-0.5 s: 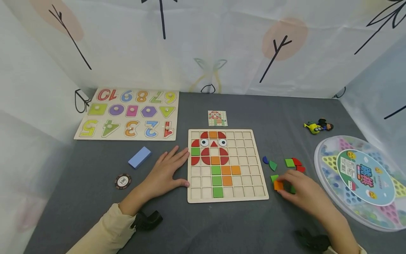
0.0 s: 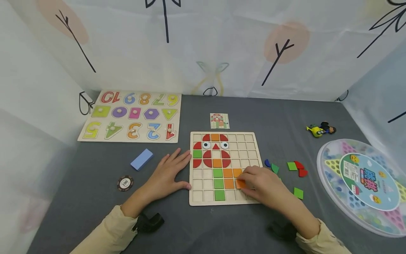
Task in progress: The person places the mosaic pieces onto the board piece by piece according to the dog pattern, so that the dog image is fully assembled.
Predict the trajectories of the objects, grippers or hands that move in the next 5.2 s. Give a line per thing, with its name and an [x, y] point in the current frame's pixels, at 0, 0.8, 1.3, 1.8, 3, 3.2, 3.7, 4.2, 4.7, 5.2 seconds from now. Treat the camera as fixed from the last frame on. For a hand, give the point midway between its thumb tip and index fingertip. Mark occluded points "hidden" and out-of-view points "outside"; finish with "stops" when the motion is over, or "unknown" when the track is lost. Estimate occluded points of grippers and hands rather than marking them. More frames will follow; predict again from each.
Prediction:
teal quarter-circle tile: [275, 168] [275, 168] [275, 169] [276, 168] [247, 171] stops
green square tile: [277, 183] [277, 183] [277, 183] [277, 183] [277, 183] [277, 183] [278, 182] [273, 180] [249, 183] [249, 182]
right hand: [236, 186] [268, 169] [272, 169] [273, 171] [246, 175] [262, 172] [275, 185] [268, 183] [245, 186] [270, 183]

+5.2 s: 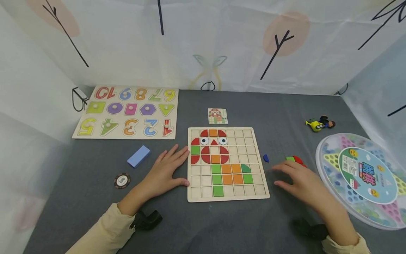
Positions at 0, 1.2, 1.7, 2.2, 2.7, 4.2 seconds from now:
red quarter-circle tile: [298, 159] [298, 159] [298, 159] [298, 160] [298, 160] [231, 141]
right hand: [269, 179] [247, 191] [244, 194] [273, 168] [294, 161] [225, 142]

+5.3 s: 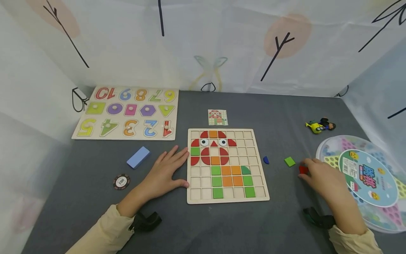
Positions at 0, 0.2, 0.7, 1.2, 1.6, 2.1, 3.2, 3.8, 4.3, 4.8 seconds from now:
green square tile: [290, 162] [290, 162] [289, 161] [255, 148] [233, 150] stops
red quarter-circle tile: [303, 170] [302, 169] [303, 169] [304, 169] [304, 169] hidden [294, 167] [291, 167] [248, 161] [235, 159]
right hand: [297, 170] [295, 169] [286, 165] [251, 151] [230, 152] [268, 157] [291, 170] [288, 169] [245, 164] [231, 162]

